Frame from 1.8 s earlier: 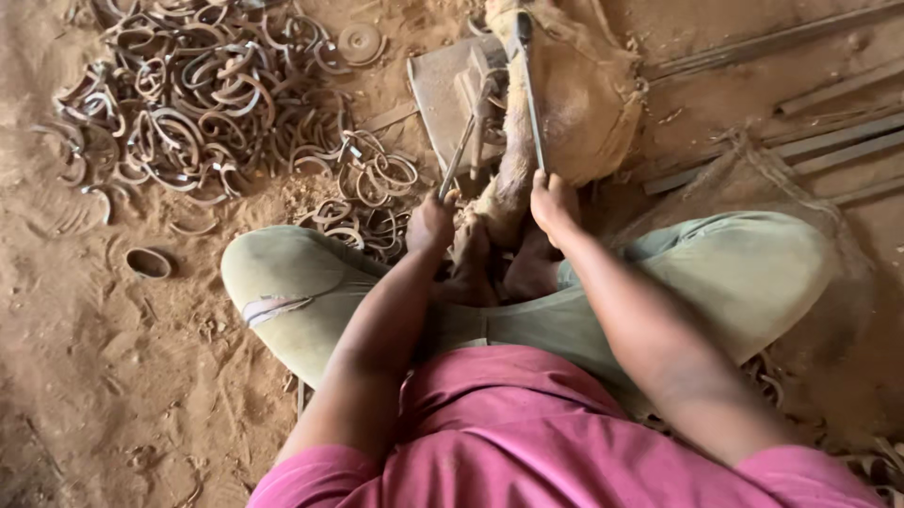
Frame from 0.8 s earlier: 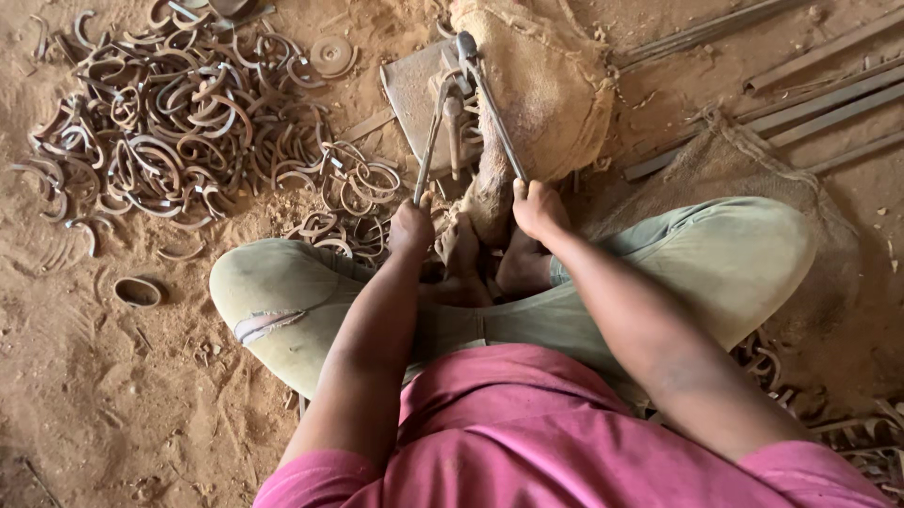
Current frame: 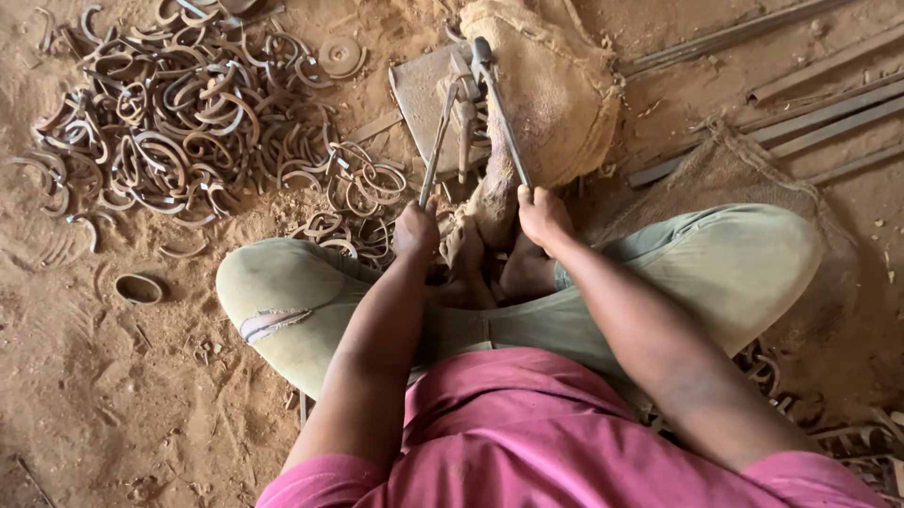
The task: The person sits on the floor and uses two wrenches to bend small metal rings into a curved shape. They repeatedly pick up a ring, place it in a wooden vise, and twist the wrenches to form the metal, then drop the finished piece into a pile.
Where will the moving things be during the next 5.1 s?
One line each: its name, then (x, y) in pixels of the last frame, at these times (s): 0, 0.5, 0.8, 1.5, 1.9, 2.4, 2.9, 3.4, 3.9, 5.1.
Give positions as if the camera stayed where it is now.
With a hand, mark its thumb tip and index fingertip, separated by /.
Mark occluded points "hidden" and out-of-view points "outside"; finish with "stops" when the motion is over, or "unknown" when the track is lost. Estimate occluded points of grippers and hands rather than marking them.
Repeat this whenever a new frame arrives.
long metal tongs: (436, 147) (438, 150) (435, 150) (248, 183) (355, 171) (375, 169) (403, 215) stops
metal-handled hammer: (501, 116) (503, 117) (514, 103) (500, 114) (548, 79) (559, 130) stops
rusty pointed oval metal ring: hidden hidden hidden hidden (387, 178) (387, 178) (387, 178) (387, 178) (388, 178) (445, 146)
left hand: (435, 201)/(422, 207) (437, 198)/(424, 211) (437, 198)/(420, 211) (368, 154)/(332, 158) (466, 179)/(436, 151) (452, 189)/(447, 196) (430, 211)/(421, 202) (412, 207)/(402, 198) (411, 205)/(396, 195) (411, 141)/(431, 117)
right hand: (523, 183)/(531, 200) (525, 184)/(534, 201) (530, 172)/(537, 189) (533, 162)/(534, 180) (568, 139)/(568, 157) (554, 172)/(560, 182) (547, 170)/(555, 180) (546, 168)/(554, 177) (546, 168)/(552, 179) (489, 188)/(481, 159)

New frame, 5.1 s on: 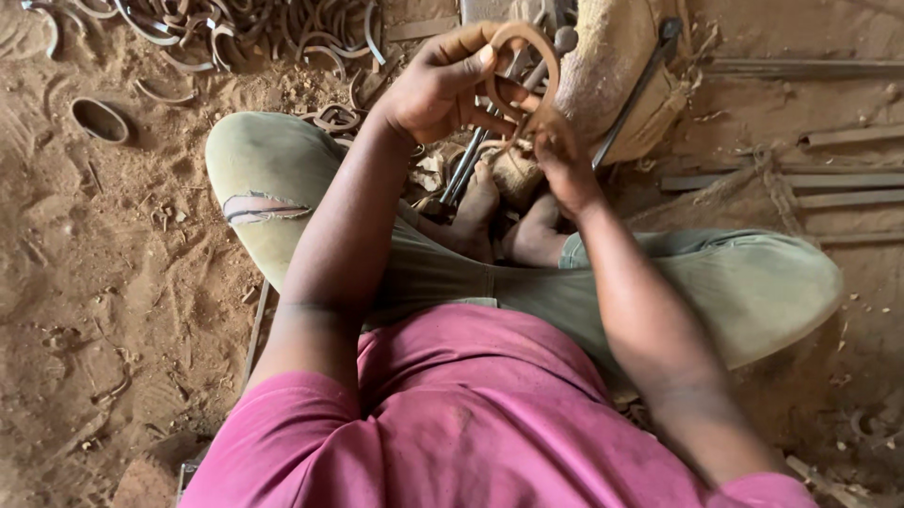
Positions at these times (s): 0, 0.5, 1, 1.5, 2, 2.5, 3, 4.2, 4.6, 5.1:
long metal tongs: (476, 141) (476, 141) (476, 141) (476, 141) (476, 141) (502, 104) (480, 29) (492, 16) (491, 67) (496, 70)
metal-handled hammer: (630, 99) (630, 99) (630, 99) (630, 99) (630, 99) (630, 99) (630, 99) (619, 109) (647, 96) (594, 50)
rusty pointed oval metal ring: (523, 71) (517, 86) (453, 48) (514, 99) (517, 131) (590, 119) (647, 87) outside (541, 26) (541, 31)
thin rusty metal ring: (506, 145) (525, 179) (426, 94) (426, 94) (426, 94) (426, 94) hidden hidden hidden hidden
dark rusty metal ring: (497, 106) (496, 117) (436, 75) (488, 140) (513, 165) (412, 117) hidden hidden hidden hidden
left hand: (486, 50)/(516, 32) (492, 62)/(516, 53) (422, 11)/(443, 12) (493, 83)/(514, 77) (503, 164)/(519, 159) (490, 149)/(478, 134) (460, 77)/(455, 57) (419, 63)/(414, 49) (449, 98)/(441, 96) (466, 105)/(442, 117)
right hand: (534, 139)/(534, 105) (555, 126)/(545, 132) (529, 122)/(511, 103) (525, 124)/(524, 113) (528, 131)/(514, 123) (622, 104)/(616, 92) (720, 72)/(699, 70) (594, 113)/(603, 125) (613, 126)/(606, 142) (589, 125)/(568, 153)

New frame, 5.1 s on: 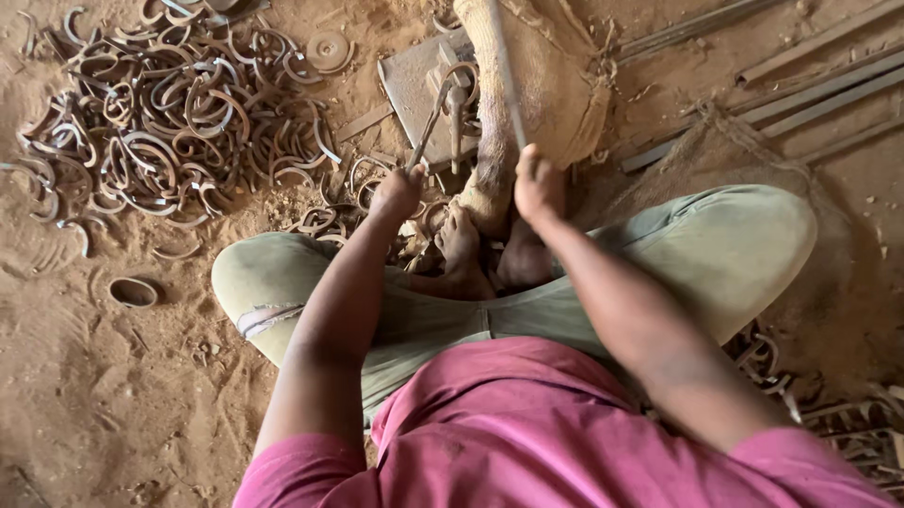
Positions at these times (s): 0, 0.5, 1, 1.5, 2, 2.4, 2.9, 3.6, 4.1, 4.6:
metal-handled hammer: (510, 82) (495, 105) (493, 111) (494, 116) (491, 114) (491, 114) (496, 102) (494, 109) (511, 105) (499, 106)
right hand: (532, 144)/(528, 172) (522, 171)/(524, 195) (524, 177)/(527, 200) (523, 177)/(525, 202) (522, 178)/(527, 204) (523, 177)/(529, 204) (526, 165)/(533, 191) (526, 169)/(535, 200) (530, 165)/(532, 197) (527, 165)/(541, 184)

